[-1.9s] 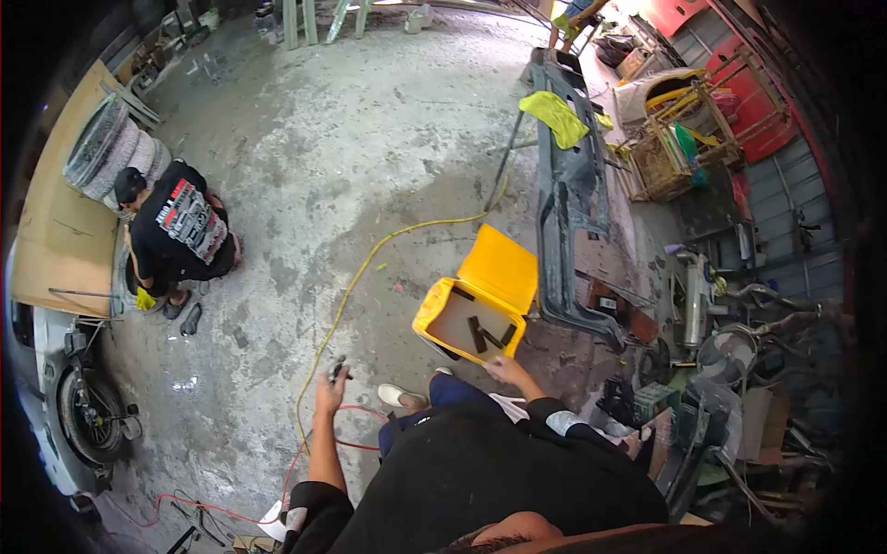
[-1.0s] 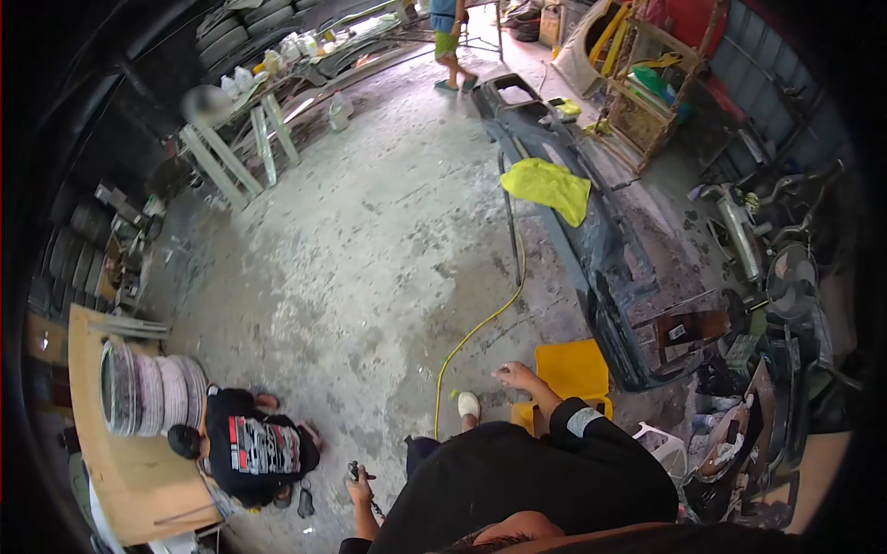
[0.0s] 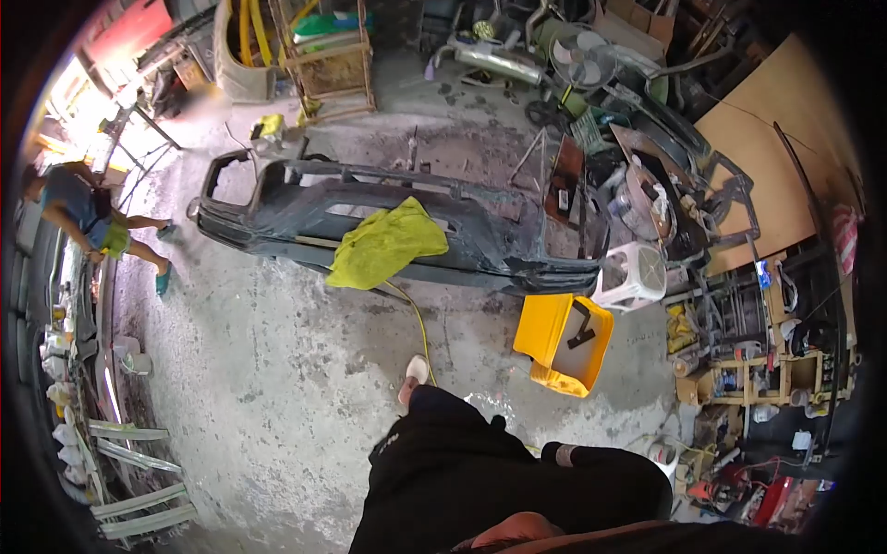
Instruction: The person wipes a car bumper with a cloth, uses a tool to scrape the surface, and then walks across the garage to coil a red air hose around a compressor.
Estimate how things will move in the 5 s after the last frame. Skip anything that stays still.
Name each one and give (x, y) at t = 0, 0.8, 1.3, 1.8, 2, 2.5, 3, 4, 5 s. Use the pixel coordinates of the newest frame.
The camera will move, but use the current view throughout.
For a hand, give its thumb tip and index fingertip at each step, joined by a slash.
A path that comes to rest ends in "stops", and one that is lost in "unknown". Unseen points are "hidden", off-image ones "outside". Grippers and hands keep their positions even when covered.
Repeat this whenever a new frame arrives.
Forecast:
yellow-green cloth: (385, 244) (385, 244) (385, 244) (385, 244) (385, 244) (388, 240) (371, 236) (379, 237) (575, 383)
metal air blow gun: hidden hidden hidden (401, 289) (381, 266) (269, 276) (267, 243) (255, 235) (449, 258)
red air hose: hidden hidden (541, 466) (484, 438) (420, 376) (506, 448) (400, 392) (421, 417) (550, 414)
left hand: (376, 500)/(370, 501) (312, 423)/(310, 422) (373, 299)/(386, 283) (409, 323)/(418, 320) (395, 265)/(403, 275) (278, 269)/(294, 285) (277, 233)/(288, 250) (263, 230)/(274, 242) (462, 261)/(459, 271)
right hand: (532, 454)/(535, 455) (473, 469)/(476, 465) (436, 364)/(454, 357) (371, 296)/(394, 278) (428, 303)/(458, 279) (366, 257)/(382, 234) (321, 229)/(329, 217) (325, 251)/(335, 233) (587, 361)/(596, 366)

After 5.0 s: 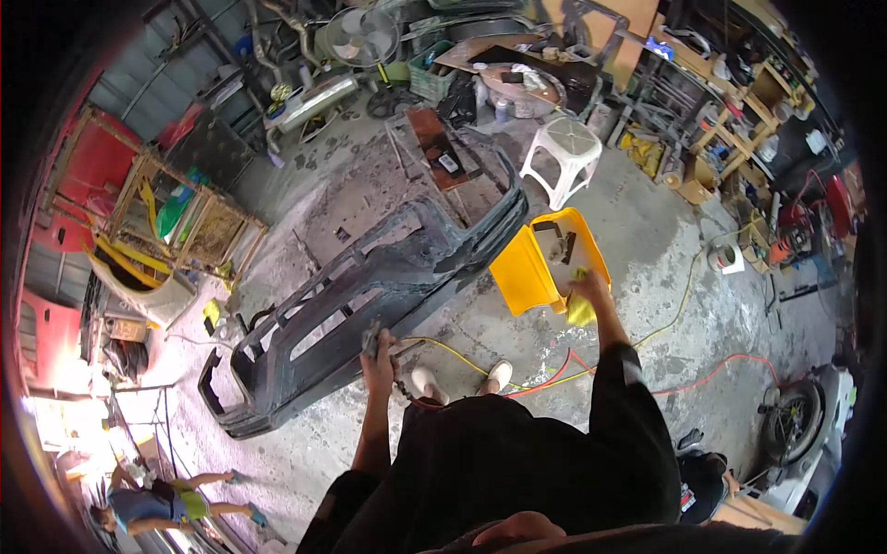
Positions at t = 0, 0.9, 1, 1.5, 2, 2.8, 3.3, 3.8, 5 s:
yellow-green cloth: (579, 305) (557, 471) (563, 471) (567, 426) (573, 408) (476, 250) (474, 243) (488, 249) (496, 283)
metal air blow gun: (371, 339) (432, 296) (436, 294) (464, 287) (456, 297) (425, 325) (393, 321) (424, 311) (436, 304)
red air hose: (554, 375) (559, 382) (560, 382) (564, 379) (563, 370) (589, 355) (564, 346) (568, 340) (559, 342)
left hand: (381, 333)/(388, 338) (447, 291)/(439, 312) (450, 289)/(443, 310) (479, 283)/(457, 294) (467, 295)/(455, 298) (434, 324)/(426, 329) (404, 317)/(401, 329) (434, 311)/(425, 319) (447, 302)/(437, 313)
right hand: (568, 285)/(581, 278) (556, 462)/(563, 468) (560, 463)/(565, 469) (573, 414)/(575, 419) (587, 397)/(581, 395) (460, 261)/(472, 253) (448, 254)/(458, 239) (468, 257)/(474, 254) (510, 290)/(504, 285)

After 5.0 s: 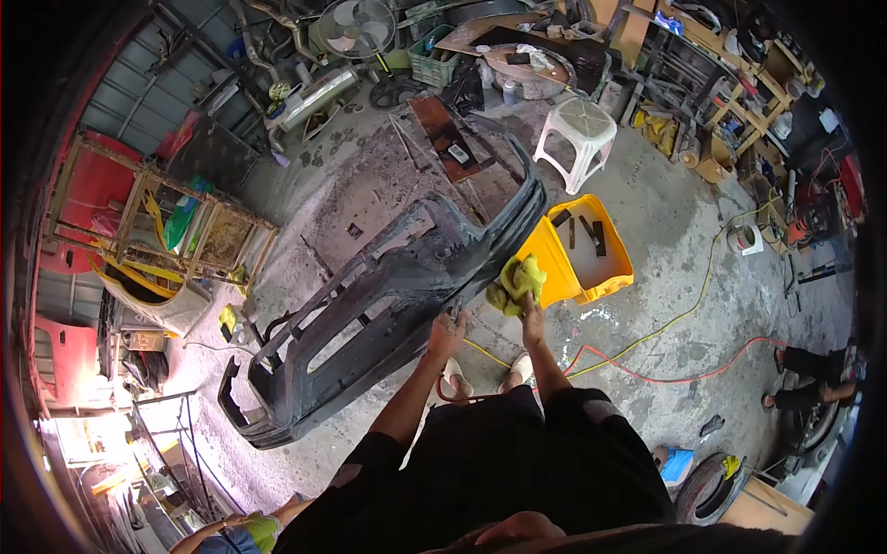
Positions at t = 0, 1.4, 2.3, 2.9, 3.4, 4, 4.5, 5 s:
yellow-green cloth: (517, 285) (577, 364) (568, 368) (531, 380) (464, 409) (393, 388) (337, 377) (310, 405)
metal air blow gun: (455, 313) (424, 336) (395, 356) (373, 362) (271, 382) (289, 400) (257, 387) (256, 403)
red air hose: (585, 349) (642, 394) (419, 423) (408, 446) (343, 467) (330, 453) (284, 446) (309, 448)
left hand: (466, 311)/(456, 322) (433, 330)/(432, 343) (403, 353)/(405, 365) (377, 355)/(382, 362) (272, 379)/(289, 383) (297, 400)/(295, 413) (262, 392)/(266, 404) (261, 406)/(261, 420)
right hand: (532, 293)/(526, 288) (591, 356)/(582, 355) (578, 359)/(573, 358) (542, 375)/(538, 369) (480, 414)/(481, 402) (397, 389)/(407, 382) (333, 393)/(328, 383) (305, 425)/(302, 412)

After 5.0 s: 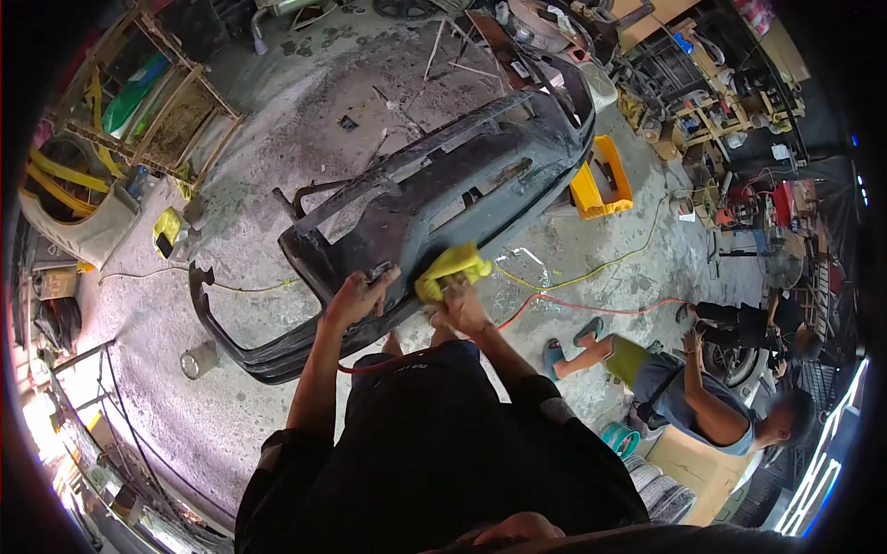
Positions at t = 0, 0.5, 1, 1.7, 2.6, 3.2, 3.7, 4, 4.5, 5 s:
yellow-green cloth: (453, 270) (509, 254) (446, 327) (461, 318) (526, 253) (547, 242) (594, 160) (584, 160) (566, 175) (545, 193)
metal air blow gun: (377, 273) (408, 273) (406, 279) (429, 263) (539, 182) (550, 174) (512, 202) (518, 193) (516, 203) (505, 217)
red air hose: (524, 307) (492, 335) (525, 309) (532, 307) (605, 224) (606, 222) (587, 244) (597, 238) (613, 228) (606, 231)
left hand: (396, 273)/(379, 302) (426, 277)/(405, 299) (425, 285)/(398, 309) (447, 268)/(419, 286) (561, 196)/(534, 198) (561, 187)/(552, 181) (527, 213)/(515, 216) (533, 197)/(521, 219) (529, 210)/(524, 211) (518, 218)/(509, 242)
right hand: (436, 303)/(434, 283) (522, 258)/(526, 252) (435, 287)/(443, 285) (455, 282)/(462, 282) (532, 210)/(530, 219) (547, 205)/(541, 211) (581, 174)/(585, 168) (571, 180)/(569, 176) (551, 197)/(551, 196) (531, 217)/(529, 214)

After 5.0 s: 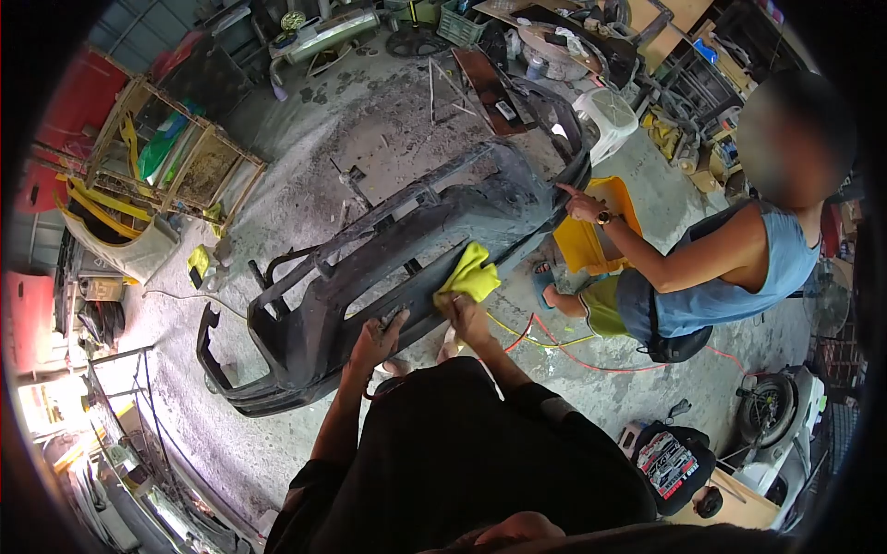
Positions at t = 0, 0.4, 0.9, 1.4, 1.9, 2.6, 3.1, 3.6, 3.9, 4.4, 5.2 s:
yellow-green cloth: (470, 276) (475, 274) (457, 352) (431, 354) (431, 361) (355, 419) stops
metal air blow gun: (389, 317) (399, 316) (402, 320) (376, 338) (299, 401) (240, 430) (274, 429) (277, 425) (284, 433) (291, 427) (245, 436)
red air hose: (527, 328) (530, 333) (532, 349) (455, 382) (397, 426) (299, 476) (334, 470) (343, 463) (338, 468) (351, 460) (303, 471)
left hand: (403, 318)/(395, 342) (412, 320)/(402, 341) (415, 318)/(403, 340) (388, 340)/(379, 352) (303, 396)/(305, 388) (236, 426)/(249, 430) (274, 431)/(278, 422) (278, 427)/(283, 424) (284, 434)/(289, 429) (291, 429)/(297, 430) (241, 433)/(252, 434)
right hand: (449, 305)/(449, 301) (455, 298)/(457, 300) (450, 343)/(450, 332) (426, 314)/(418, 318) (419, 325)/(425, 329) (343, 403)/(334, 370) stops

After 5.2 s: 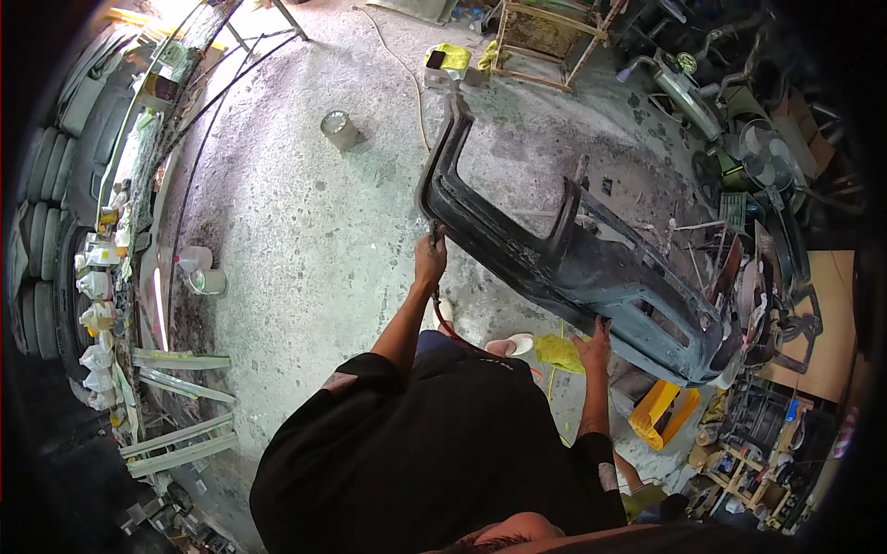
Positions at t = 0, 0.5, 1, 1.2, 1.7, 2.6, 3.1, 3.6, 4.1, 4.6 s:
yellow-green cloth: (559, 352) (558, 352) (557, 353) (558, 353) (560, 352) (608, 375) (632, 386) (642, 393) (635, 384) (630, 382)
metal air blow gun: (434, 233) (413, 220) (410, 224) (410, 224) (466, 265) (599, 351) (630, 372) (660, 371) (657, 354) (636, 327)
red air hose: (452, 332) (457, 320) (460, 327) (459, 327) (542, 381) (641, 427) (654, 432) stops
left hand: (443, 228)/(440, 240) (422, 212)/(427, 235) (419, 216)/(424, 238) (417, 217)/(423, 238) (482, 263)/(467, 279) (606, 357)/(598, 350) (632, 380)/(629, 370) (664, 379)/(658, 370) (661, 361)/(651, 358) (645, 332)/(628, 335)
right hand: (572, 337)/(601, 316) (571, 337)/(600, 315) (570, 337)/(600, 317) (571, 337)/(600, 317) (574, 337)/(602, 318) (602, 362)/(628, 341) (630, 379)/(655, 363) (644, 382)/(671, 370) (638, 377)/(663, 360) (636, 374)/(657, 354)

